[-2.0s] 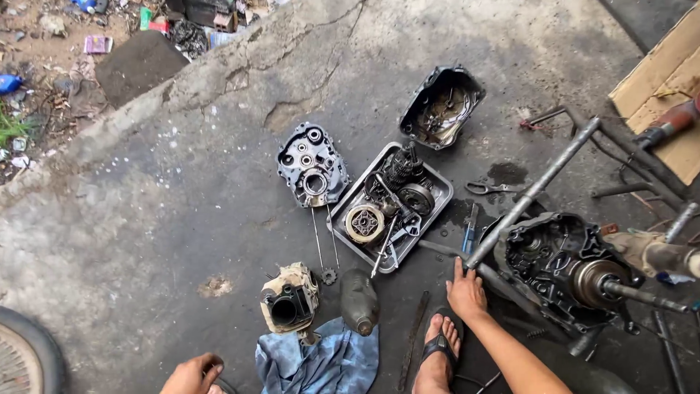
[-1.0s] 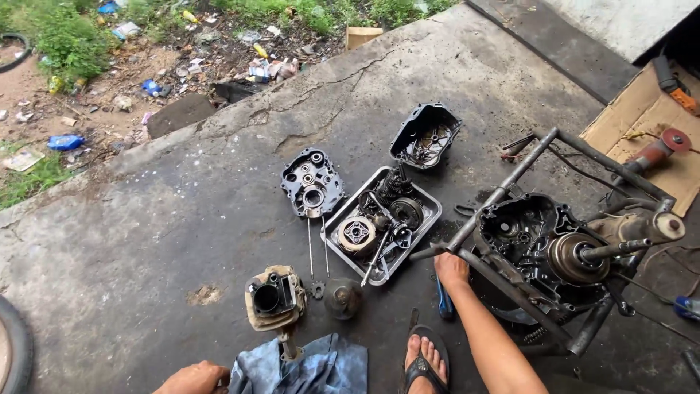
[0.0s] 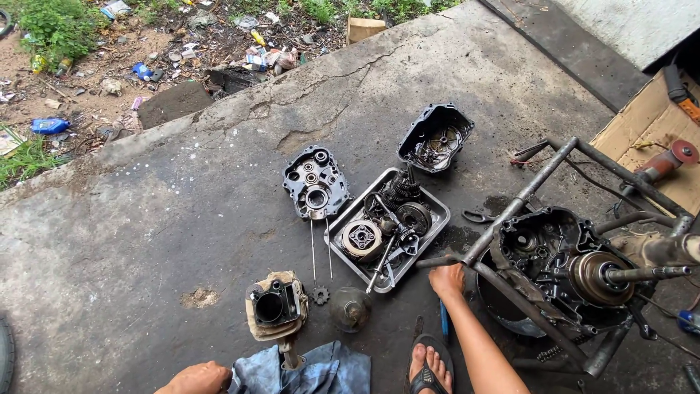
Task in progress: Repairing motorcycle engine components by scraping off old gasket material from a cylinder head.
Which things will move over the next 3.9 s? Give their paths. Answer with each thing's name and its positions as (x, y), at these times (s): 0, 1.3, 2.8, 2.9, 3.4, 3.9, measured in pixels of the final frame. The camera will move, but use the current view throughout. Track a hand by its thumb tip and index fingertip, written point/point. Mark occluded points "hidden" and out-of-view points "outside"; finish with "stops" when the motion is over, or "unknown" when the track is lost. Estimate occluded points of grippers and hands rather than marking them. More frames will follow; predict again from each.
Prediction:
blue utility knife: (444, 310) (423, 310) hidden hidden (604, 322) (356, 298)
dark grimy plastic bottle: (350, 309) (350, 309) (466, 315) (466, 317) (465, 328) (465, 328)
left hand: (221, 387)/(219, 385) outside/(227, 390) outside outside/(243, 390) (228, 356)/(222, 342) outside
right hand: (435, 268)/(443, 261) (408, 285)/(412, 277) (479, 308)/(505, 287) (479, 314)/(509, 285) (591, 267)/(578, 248) (337, 299)/(335, 296)

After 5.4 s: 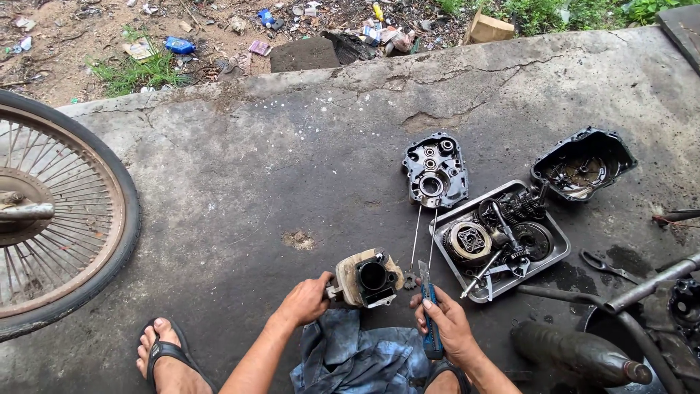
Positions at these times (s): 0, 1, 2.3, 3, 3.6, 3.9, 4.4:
beige metal engine cylinder: (367, 278) (339, 284) (349, 284) stops
blue utility knife: (430, 312) (389, 326) (382, 318) (380, 317) (381, 312) (381, 309) (382, 303)
left hand: (324, 298)/(329, 279) (347, 311)/(345, 255) (373, 326)/(357, 262) (372, 324)/(358, 262) (372, 317)/(359, 263) (372, 313)/(359, 263) (370, 307)/(360, 263)
right hand: (424, 302)/(418, 281) (384, 335)/(378, 309) (380, 327)/(372, 297) (375, 329)/(369, 299) (382, 322)/(370, 296) (383, 318)/(371, 295) (380, 311)/(370, 291)

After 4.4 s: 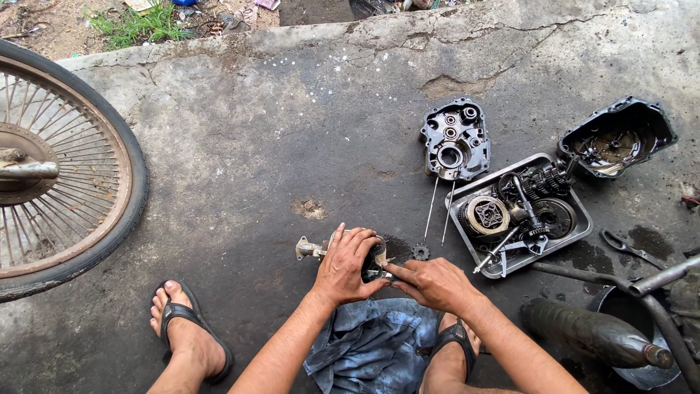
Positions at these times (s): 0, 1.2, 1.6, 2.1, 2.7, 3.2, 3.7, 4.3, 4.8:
blue utility knife: (398, 278) (440, 257) (419, 290) (393, 291) (384, 284) (383, 280) (381, 274) (400, 268) (400, 269)
left hand: (386, 282)/(377, 237) (373, 256)/(375, 221) (378, 279)/(359, 235) (372, 291)/(365, 239) (374, 289)/(359, 239) (375, 286)/(361, 239) (373, 281)/(359, 239) (372, 287)/(360, 238) (372, 290)/(361, 239)
right hand: (396, 287)/(386, 266) (432, 270)/(421, 243) (412, 298)/(414, 276) (395, 302)/(389, 288) (388, 293)/(386, 284) (385, 292)/(383, 282) (383, 287)/(383, 277) (382, 284)/(371, 269) (396, 287)/(370, 276)

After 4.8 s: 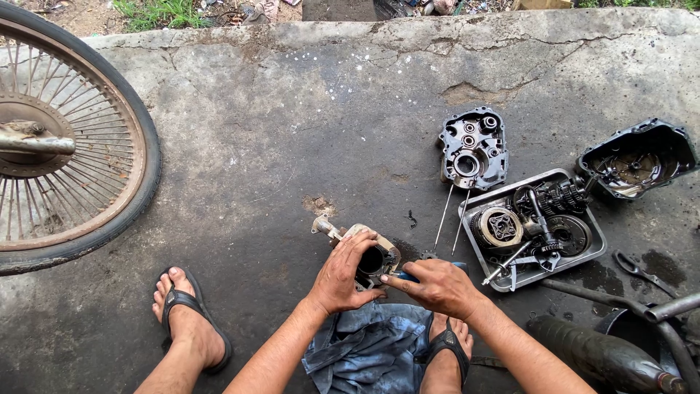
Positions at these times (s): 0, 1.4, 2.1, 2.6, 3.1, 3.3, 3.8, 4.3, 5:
blue utility knife: (411, 274) (401, 280) (406, 284) (422, 294) (409, 302) (411, 304) (405, 287) (400, 281) (396, 275)
left hand: (382, 292)/(375, 240) (391, 280)/(376, 243) (392, 278)/(376, 243) (384, 304)/(380, 242) (381, 257)/(379, 244) (381, 245)/(383, 245) (366, 242)/(369, 235) (378, 281)/(365, 231) (381, 298)/(365, 231)
right hand: (406, 291)/(381, 278) (399, 288)/(397, 277) (398, 286)/(401, 278) (414, 288)/(412, 273) (402, 307)/(398, 290) (402, 309)/(400, 287) (398, 296)/(391, 245) (393, 292)/(383, 234) (394, 286)/(378, 231)

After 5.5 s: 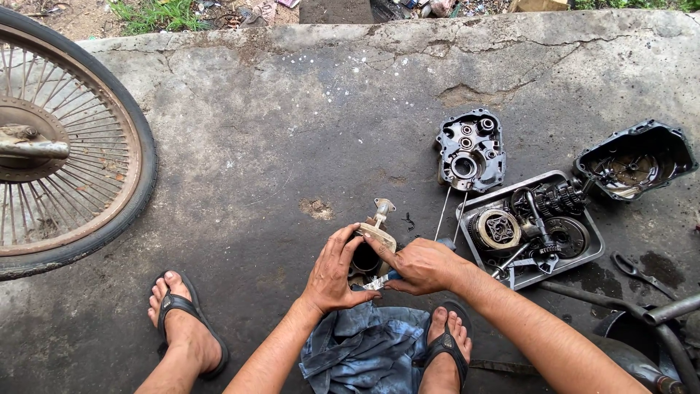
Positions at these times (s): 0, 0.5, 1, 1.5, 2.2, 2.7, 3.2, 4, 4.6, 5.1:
blue utility knife: (394, 277) (391, 273) (392, 276) (393, 279) (393, 287) (400, 310) (406, 288) (400, 286) (398, 281) (412, 287)
left hand: (378, 295)/(361, 234) (376, 285)/(362, 234) (377, 286)/(363, 235) (376, 288)/(363, 235) (372, 295)/(364, 235) (369, 311)/(365, 235) (377, 303)/(368, 232) (388, 290)/(376, 238) (386, 284)/(372, 240) (389, 290)/(374, 234)
right hand: (389, 288)/(369, 232) (384, 284)/(370, 228) (379, 286)/(374, 233) (379, 287)/(376, 235) (383, 295)/(378, 268) (392, 317)/(377, 294) (398, 299)/(397, 282) (396, 294)/(397, 285) (394, 291)/(395, 280) (401, 286)/(399, 281)

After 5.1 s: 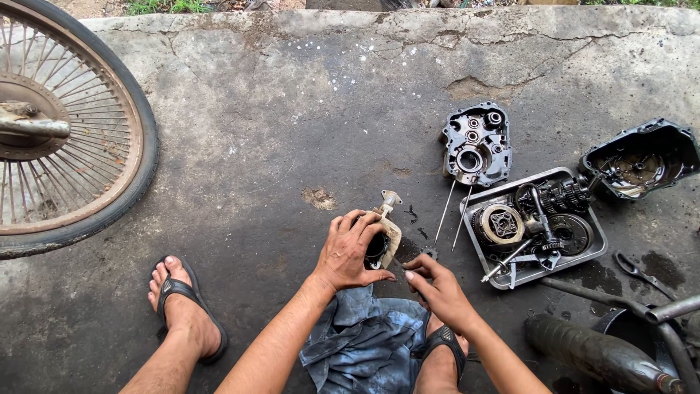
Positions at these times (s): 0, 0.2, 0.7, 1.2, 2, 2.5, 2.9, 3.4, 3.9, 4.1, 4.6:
blue utility knife: (417, 279) (422, 283) (408, 275) (409, 274) (409, 276) (407, 271) stops

